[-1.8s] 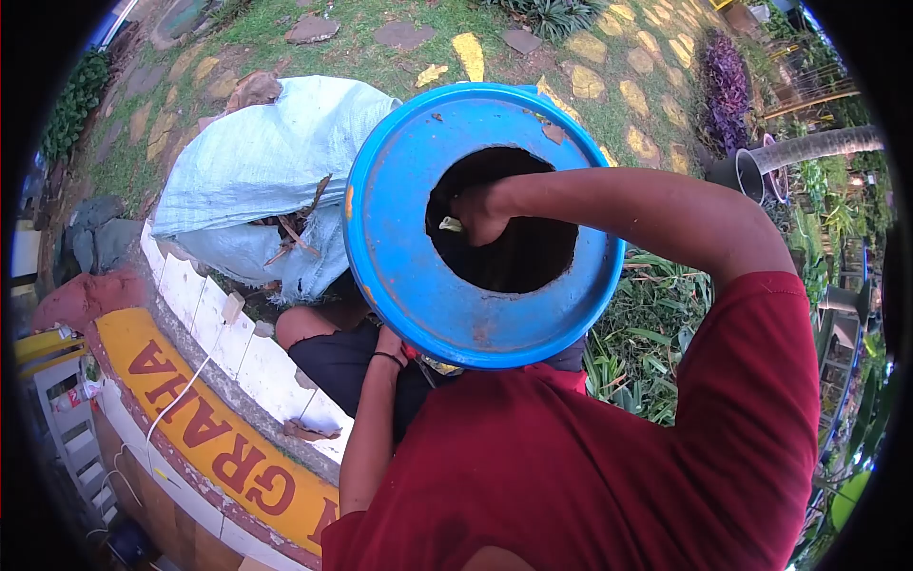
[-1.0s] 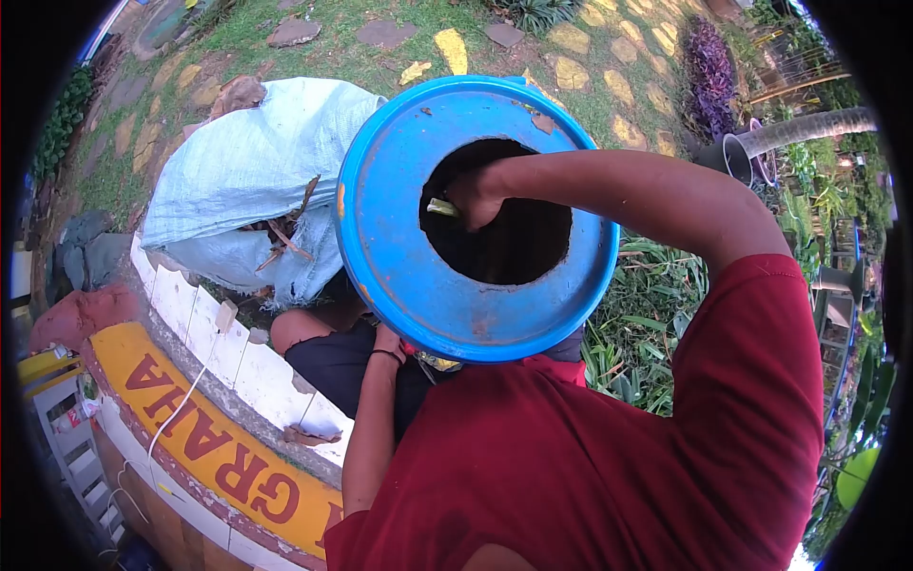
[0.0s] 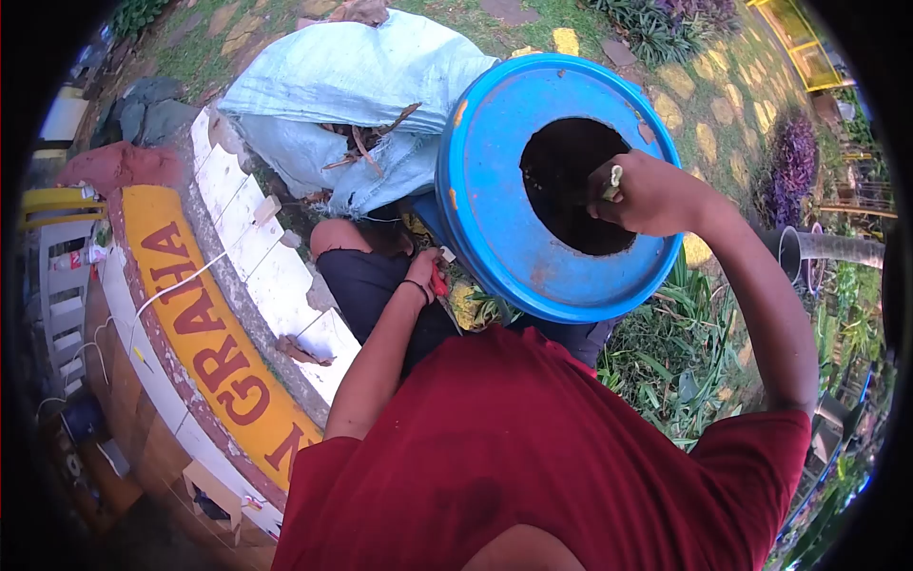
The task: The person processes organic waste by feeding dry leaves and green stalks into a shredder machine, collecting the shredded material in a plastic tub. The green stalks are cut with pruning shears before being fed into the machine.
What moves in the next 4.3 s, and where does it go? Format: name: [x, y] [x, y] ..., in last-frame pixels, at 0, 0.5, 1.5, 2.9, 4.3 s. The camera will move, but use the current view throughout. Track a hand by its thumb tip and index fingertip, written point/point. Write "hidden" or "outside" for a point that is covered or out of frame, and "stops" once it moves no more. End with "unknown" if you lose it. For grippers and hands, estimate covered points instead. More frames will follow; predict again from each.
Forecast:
thick green stalk: [613, 186] [738, 248] [751, 473] [605, 335] [542, 316]
red-handled pruning shears: [438, 284] [436, 286] [679, 483] [591, 351] [516, 336]
bunch of long green leaves: hidden hidden [678, 528] [678, 528] [760, 538]
left hand: [439, 247]/[441, 255] [433, 250]/[436, 255] [742, 481]/[773, 382] [593, 354]/[594, 351] [531, 340]/[531, 336]
right hand: [599, 208]/[612, 207] [743, 275]/[739, 269] [752, 468]/[736, 451] [588, 390]/[614, 377] [779, 474]/[779, 466]

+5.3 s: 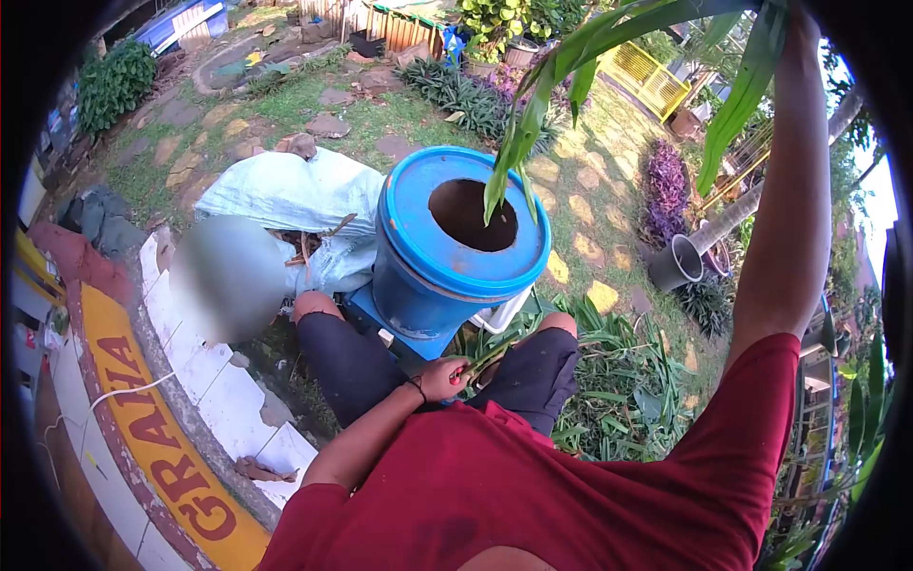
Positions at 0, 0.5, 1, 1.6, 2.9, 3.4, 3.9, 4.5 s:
bunch of long green leaves: [699, 21] [575, 81] [526, 68] [491, 190] [465, 216] [468, 217] [463, 210] [461, 209]

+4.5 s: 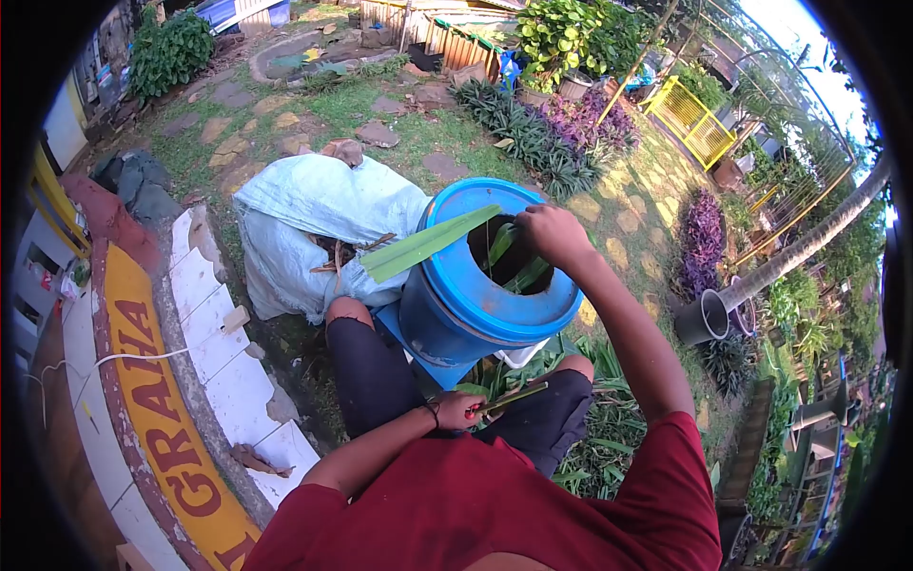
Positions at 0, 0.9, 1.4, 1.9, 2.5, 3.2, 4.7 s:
thick green stalk: [508, 398] [511, 399] [512, 401] [510, 386] [498, 373] [504, 379] [492, 366]
red-handled pruning shears: [475, 410] [479, 411] [479, 411] [478, 399] [479, 391] [489, 400] [477, 394]
bunch of long green leaves: [499, 243] [444, 248] [540, 219] [465, 277] hidden hidden hidden
bunch of green and dry leaves: hidden hidden hidden hidden [587, 484] [587, 484] [686, 450]
right hand: [526, 230]/[523, 227] [425, 286]/[412, 244] [552, 210]/[546, 193] [660, 308]/[655, 298] [587, 431]/[579, 433] [548, 475]/[572, 459] [684, 448]/[678, 449]

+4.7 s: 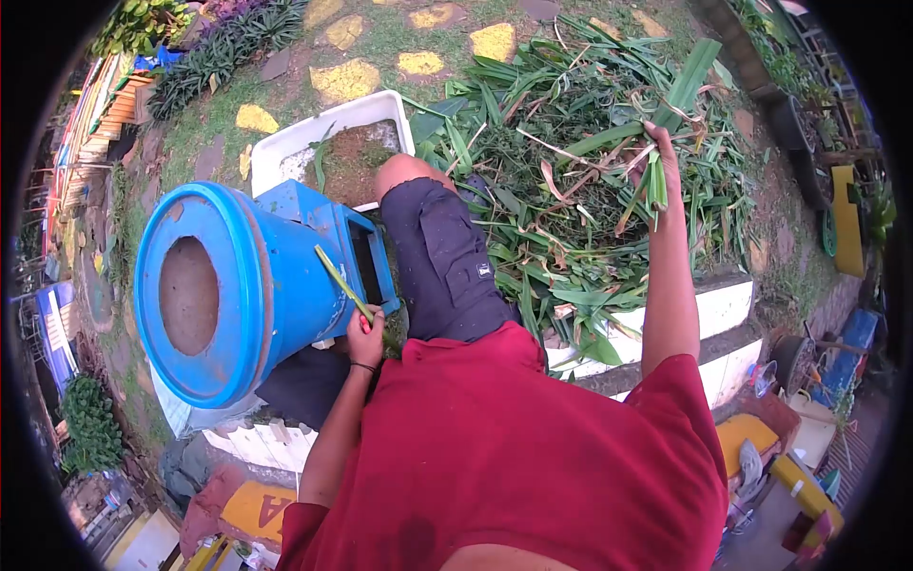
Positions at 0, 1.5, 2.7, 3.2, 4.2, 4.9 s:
thick green stalk: [347, 288] [373, 302] [367, 294] stops
bunch of green and dry leaves: [649, 143] [83, 250] [196, 249] [206, 231] hidden [245, 269]
left hand: [383, 312]/[380, 311] [386, 332]/[378, 323] [384, 333]/[376, 322] [383, 332]/[378, 321] [383, 332]/[374, 329] [378, 328]/[371, 324]
right hand: [647, 124]/[641, 130] [69, 273]/[75, 251] [146, 298]/[142, 255] [172, 293]/[175, 249] [176, 299]/[176, 286] [412, 280]/[418, 208]

